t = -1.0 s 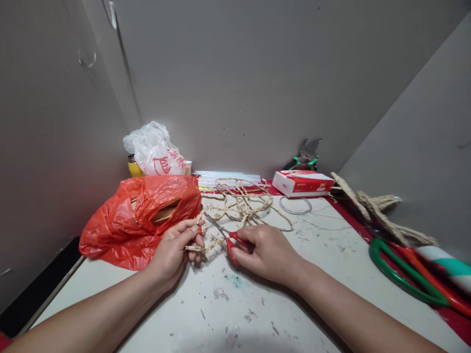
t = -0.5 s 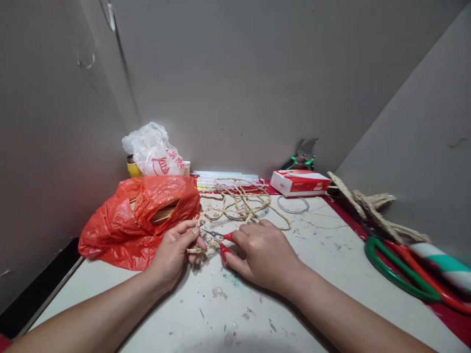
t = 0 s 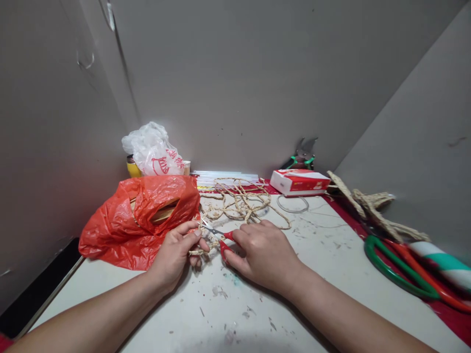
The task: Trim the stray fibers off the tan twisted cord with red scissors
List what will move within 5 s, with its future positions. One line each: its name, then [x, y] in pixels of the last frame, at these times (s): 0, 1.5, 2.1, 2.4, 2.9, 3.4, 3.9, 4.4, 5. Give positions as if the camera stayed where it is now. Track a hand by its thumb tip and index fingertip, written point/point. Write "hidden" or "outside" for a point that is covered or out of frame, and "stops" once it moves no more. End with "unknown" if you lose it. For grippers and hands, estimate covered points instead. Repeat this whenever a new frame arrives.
small red-handled scissors: [222, 237] [233, 223] [238, 221] [235, 220] [248, 201] [263, 196] [239, 213] [238, 216] [226, 234]
tan twisted cord: [200, 226] [204, 230] [215, 226] [222, 244] [221, 226] [231, 231] [229, 238] [219, 221] [207, 227]
left hand: [202, 229]/[204, 226] [200, 227]/[201, 231] [208, 236]/[209, 237] [212, 261]/[224, 250] [214, 257]/[215, 230] [210, 252]/[207, 266] [234, 235]/[238, 242] [218, 231]/[215, 236] [212, 224]/[210, 223]
right hand: [227, 249]/[237, 247] [235, 232]/[246, 247] [228, 220]/[231, 237] [226, 220]/[232, 235] [236, 207]/[239, 215] [257, 194]/[252, 203] [234, 219]/[237, 229] [235, 226]/[243, 236] [231, 244]/[240, 239]

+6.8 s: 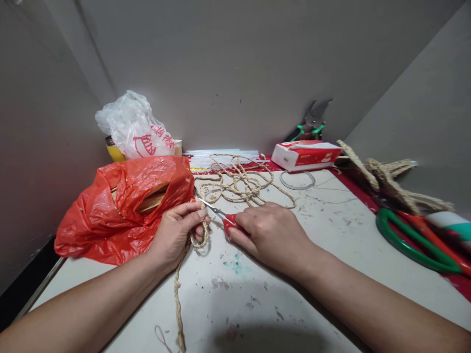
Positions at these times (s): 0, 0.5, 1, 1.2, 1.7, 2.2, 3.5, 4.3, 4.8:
small red-handled scissors: [224, 218] [223, 219] [224, 220] [224, 219] [226, 215] [225, 214] [225, 214] [230, 206] [242, 195]
tan twisted cord: [204, 215] [202, 216] [202, 214] [202, 213] [202, 207] [203, 208] [201, 205] [211, 210] [230, 224]
left hand: [209, 211]/[207, 209] [207, 211]/[205, 205] [206, 211]/[207, 205] [206, 211]/[207, 206] [206, 212]/[204, 198] [208, 215]/[203, 199] [208, 211]/[204, 198] [218, 221]/[208, 202] [232, 242]/[227, 230]
right hand: [229, 227]/[241, 231] [230, 230]/[240, 226] [229, 228]/[240, 230] [230, 227]/[242, 232] [232, 226]/[248, 232] [230, 225]/[242, 224] [232, 226]/[242, 229] [232, 218]/[237, 233] [238, 207]/[244, 218]

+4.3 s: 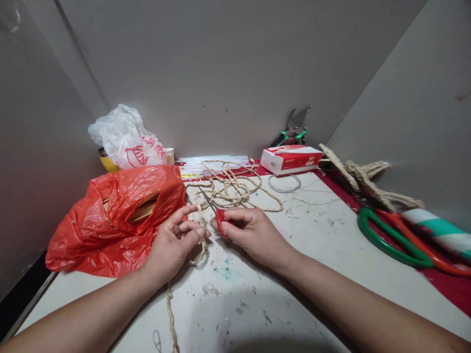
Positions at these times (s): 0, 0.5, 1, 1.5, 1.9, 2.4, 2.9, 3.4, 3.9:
small red-handled scissors: [218, 213] [227, 202] [229, 201] [224, 206] [209, 225] [211, 227] [211, 228] [213, 222] [213, 223]
tan twisted cord: [201, 218] [218, 231] [217, 228] [204, 208] [190, 215] [190, 214] [190, 215] [189, 210] [189, 212]
left hand: [206, 228]/[198, 210] [220, 249]/[216, 237] [216, 242]/[225, 244] [202, 222]/[208, 216] [196, 215]/[199, 222] [196, 214]/[200, 217] [196, 215]/[201, 217] [193, 214]/[198, 209] [192, 217]/[199, 207]
right hand: [220, 225]/[226, 239] [224, 215]/[230, 225] [227, 211]/[232, 223] [225, 216]/[237, 228] [215, 239]/[228, 237] [214, 239]/[229, 238] [215, 238]/[229, 241] [218, 233]/[230, 238] [218, 233]/[229, 236]

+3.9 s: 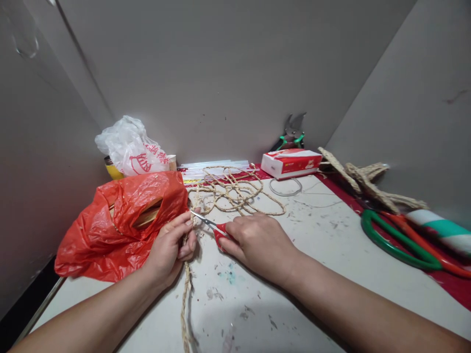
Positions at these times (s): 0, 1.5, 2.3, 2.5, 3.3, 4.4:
small red-handled scissors: [216, 227] [218, 227] [215, 229] [215, 231] [217, 227] [233, 205]
tan twisted cord: [192, 217] [192, 217] [191, 213] [190, 214] [194, 216] [225, 236]
left hand: [196, 222]/[202, 212] [195, 224]/[202, 213] [191, 221]/[199, 209] [190, 221]/[199, 206] [193, 224]/[203, 211] [220, 242]/[219, 256]
right hand: [221, 237]/[232, 240] [222, 235]/[233, 241] [222, 238]/[234, 243] [222, 242]/[234, 244] [222, 234]/[234, 243] [225, 217]/[234, 225]

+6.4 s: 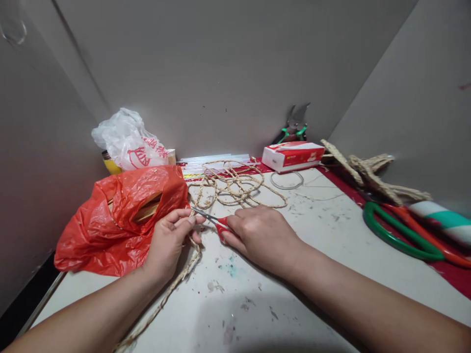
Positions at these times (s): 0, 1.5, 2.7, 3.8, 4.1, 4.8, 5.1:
small red-handled scissors: [218, 223] [219, 219] [218, 217] [221, 214] [222, 214] [217, 222] [221, 216]
left hand: [197, 216]/[195, 215] [199, 215]/[195, 212] [198, 219]/[200, 209] [195, 215]/[195, 206] [197, 216]/[198, 205] [196, 213]/[195, 214] [199, 219]/[198, 210]
right hand: [224, 231]/[236, 233] [224, 226]/[234, 230] [225, 229]/[239, 232] [226, 223]/[238, 226] [225, 222]/[236, 223] [222, 233]/[231, 227] [224, 225]/[234, 228]

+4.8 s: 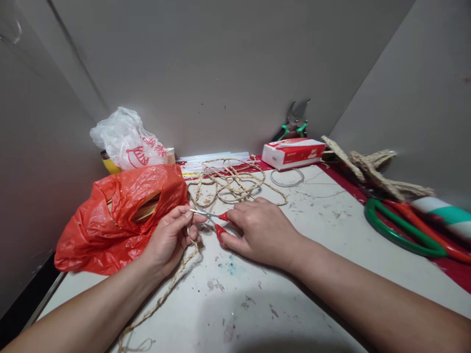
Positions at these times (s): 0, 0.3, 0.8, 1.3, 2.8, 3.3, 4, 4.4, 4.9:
small red-handled scissors: [216, 221] [220, 215] [217, 219] [221, 213] [223, 208] [217, 197] [227, 192] [224, 197] [220, 203]
tan twisted cord: [194, 211] [196, 209] [194, 211] [195, 209] [196, 208] [211, 218] [209, 233] [210, 233] [194, 223]
left hand: [195, 212]/[193, 213] [197, 218]/[197, 209] [197, 217]/[194, 212] [195, 217]/[194, 210] [201, 219]/[198, 208] [215, 228]/[208, 219] [206, 242]/[215, 243] [214, 258]/[210, 264] [206, 240]/[200, 237]
right hand: [222, 232]/[230, 226] [224, 224]/[234, 226] [223, 230]/[231, 223] [226, 220]/[237, 221] [227, 218]/[236, 228] [220, 211]/[227, 219] [218, 200]/[225, 214] [216, 207]/[221, 217] [213, 209]/[222, 222]

